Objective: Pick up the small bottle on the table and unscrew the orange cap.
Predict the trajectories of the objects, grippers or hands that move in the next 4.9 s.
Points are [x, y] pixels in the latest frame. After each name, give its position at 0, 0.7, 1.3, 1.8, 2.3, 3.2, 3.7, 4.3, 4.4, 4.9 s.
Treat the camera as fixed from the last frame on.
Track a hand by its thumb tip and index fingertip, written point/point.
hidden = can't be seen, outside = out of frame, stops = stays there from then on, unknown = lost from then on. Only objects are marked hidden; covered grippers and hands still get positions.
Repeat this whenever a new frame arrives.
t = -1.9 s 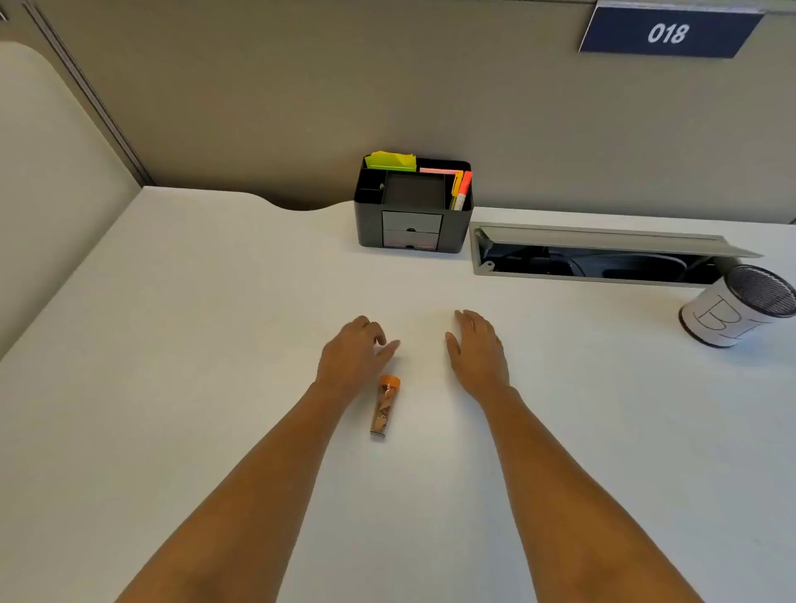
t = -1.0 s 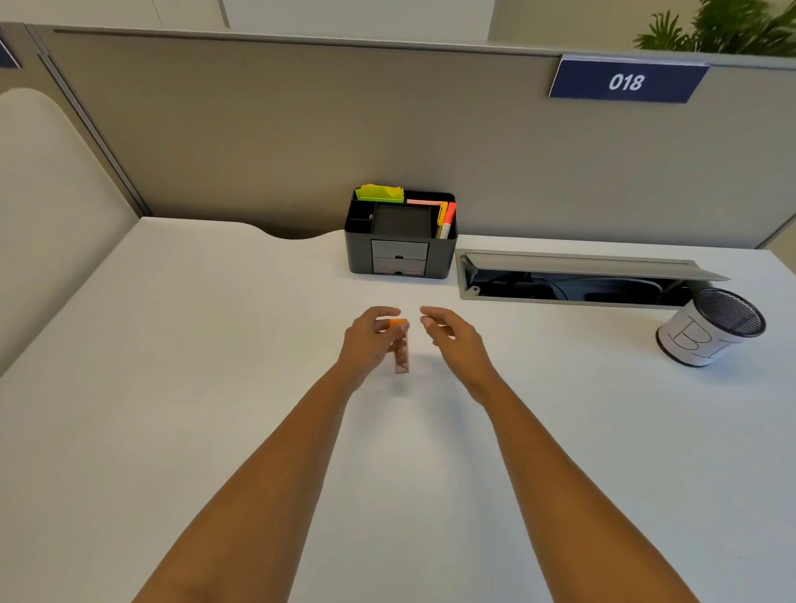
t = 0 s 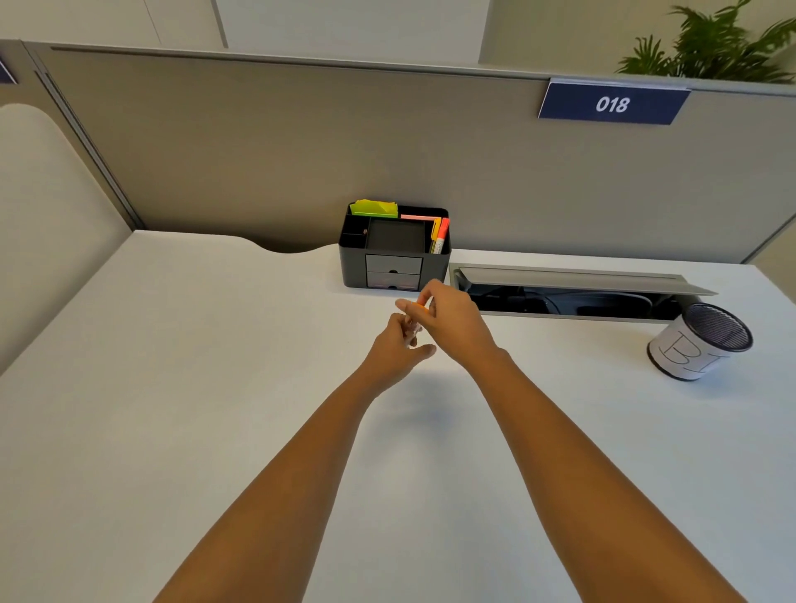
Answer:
small clear bottle: [410, 327] hidden hidden hidden hidden [420, 299] [411, 305] hidden hidden hidden
orange bottle cap: [420, 302] [419, 296] [414, 303] [423, 299] [434, 291] [430, 283] [427, 288] [435, 292] [435, 293] [432, 303]
left hand: [437, 345]/[418, 323] [421, 327]/[423, 337] [415, 332]/[415, 341] [424, 318]/[424, 321] [435, 323]/[438, 326] [444, 305]/[437, 303] [432, 300]/[422, 300] [442, 295]/[435, 288] [441, 297]/[436, 291] [433, 314]/[434, 307]
right hand: [400, 301]/[420, 300] [408, 291]/[422, 320] [394, 290]/[409, 303] [401, 281]/[434, 316] [419, 280]/[438, 307] [414, 283]/[418, 280] [416, 290]/[417, 280] [411, 288]/[424, 284] [411, 289]/[427, 286] [419, 289]/[425, 298]

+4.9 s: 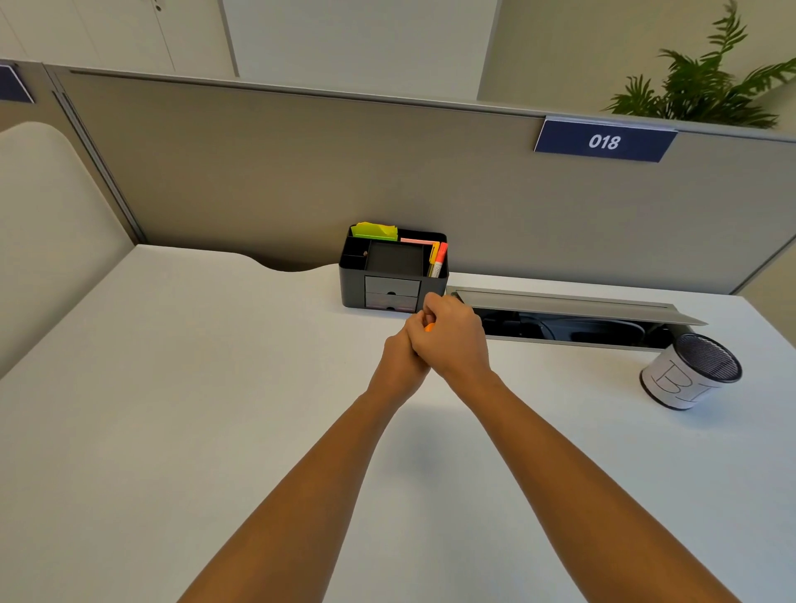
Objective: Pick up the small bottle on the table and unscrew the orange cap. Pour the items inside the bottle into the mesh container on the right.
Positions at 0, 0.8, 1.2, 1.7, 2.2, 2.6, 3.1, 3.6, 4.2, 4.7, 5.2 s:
small clear bottle: hidden [401, 342] [401, 326] [426, 330] [446, 322] [482, 320] [634, 309] [723, 351] [711, 355] [721, 359] [726, 353]
orange bottle cap: [429, 327] [425, 306] [438, 313] [448, 316] [467, 317] [492, 328] [520, 341] [539, 351] [535, 356] stops
orange-brown bits: hidden hidden [401, 326] [426, 330] [497, 326] [556, 322] [634, 318] [726, 355] [707, 361] [716, 361] [716, 359]
left hand: [430, 338]/[432, 331] [417, 344]/[415, 336] [428, 317]/[423, 310] [451, 319]/[438, 309] [458, 322]/[464, 324] [491, 328]/[482, 330] [526, 338]/[512, 331] [546, 346]/[529, 339] [540, 352]/[525, 346] [544, 352]/[527, 347] [545, 355]/[531, 350]
right hand: [417, 313]/[422, 322] [416, 305]/[424, 308] [428, 281]/[433, 302] [457, 302]/[447, 306] [444, 316]/[442, 308] [484, 316]/[484, 305] [636, 299]/[632, 286] [739, 363]/[734, 340] [720, 359]/[718, 344] [712, 360]/[721, 350] [706, 351]/[723, 349]

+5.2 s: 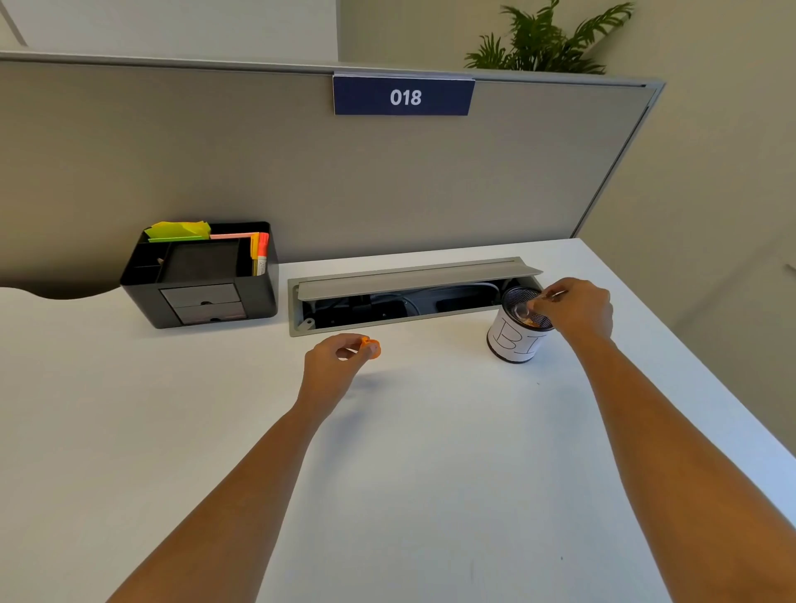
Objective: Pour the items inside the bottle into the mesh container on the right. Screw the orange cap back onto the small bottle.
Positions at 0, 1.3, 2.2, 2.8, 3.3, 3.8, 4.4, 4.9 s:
small clear bottle: [542, 302] [523, 279] [529, 286] [523, 280] [537, 282] [544, 290] [530, 286] [481, 263]
orange bottle cap: [371, 348] hidden hidden hidden hidden [503, 290] [492, 293] [471, 291]
left hand: [373, 341]/[364, 337] [520, 269]/[510, 271] [505, 272]/[518, 283] [495, 270]/[499, 277] [524, 265]/[520, 269] [496, 275]/[504, 277] [520, 299]/[515, 276] [490, 261]/[489, 267]
right hand: [525, 303]/[541, 298] [513, 282]/[521, 246] [517, 310]/[511, 284] [558, 274]/[544, 277] [524, 286]/[525, 263] [540, 289]/[556, 269] [525, 281]/[543, 254] [523, 231]/[508, 226]

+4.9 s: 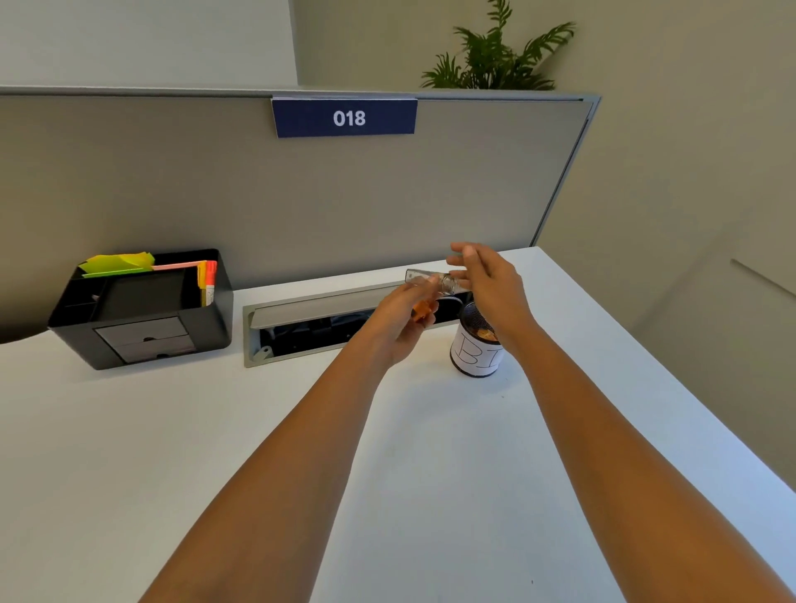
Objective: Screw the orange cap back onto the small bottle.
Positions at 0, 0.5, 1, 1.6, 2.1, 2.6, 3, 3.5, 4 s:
small clear bottle: [430, 281] [337, 293] [294, 297] [306, 308] [435, 294] [496, 312] [492, 324] [424, 299] [310, 315]
orange bottle cap: [423, 310] [337, 319] [299, 318] [342, 316] hidden hidden hidden [445, 330] [374, 321]
left hand: [439, 278]/[440, 283] [334, 281]/[353, 286] [287, 289]/[310, 289] [297, 295]/[333, 306] [337, 322]/[356, 332] [332, 353]/[345, 363] [335, 356]/[347, 363] [371, 321]/[377, 322] [318, 305]/[317, 292]
right hand: [467, 247]/[455, 242] [336, 317]/[357, 298] [294, 310]/[305, 309] [299, 321]/[309, 289] [431, 292]/[437, 299] [499, 315]/[504, 304] [488, 323]/[503, 317] [420, 299]/[426, 296] [359, 291]/[352, 286]

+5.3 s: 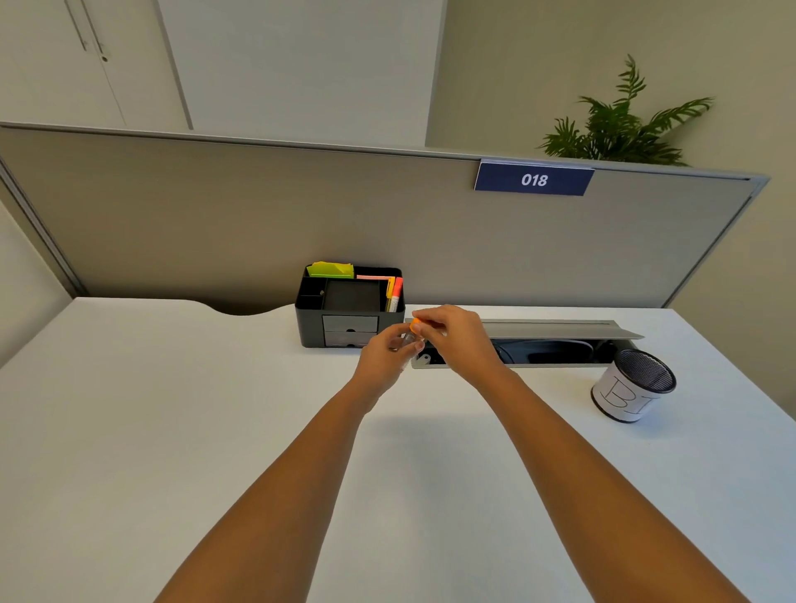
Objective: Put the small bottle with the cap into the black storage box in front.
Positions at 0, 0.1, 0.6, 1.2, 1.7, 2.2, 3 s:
small clear bottle: [408, 338] [407, 338] [406, 332] [404, 339] [390, 327] [360, 302] [351, 293]
orange bottle cap: [417, 326] [418, 323] [410, 314] [402, 307] [391, 304] [382, 299] [367, 292]
left hand: [421, 339]/[416, 328] [421, 341]/[416, 329] [418, 328]/[413, 314] [409, 321]/[415, 325] [394, 314]/[403, 317] [349, 302]/[347, 293] [341, 291]/[338, 278]
right hand: [415, 323]/[416, 312] [407, 321]/[420, 318] [406, 311]/[406, 297] [385, 358]/[397, 294] [376, 339]/[385, 290] [375, 304]/[378, 290] [363, 293]/[369, 277]

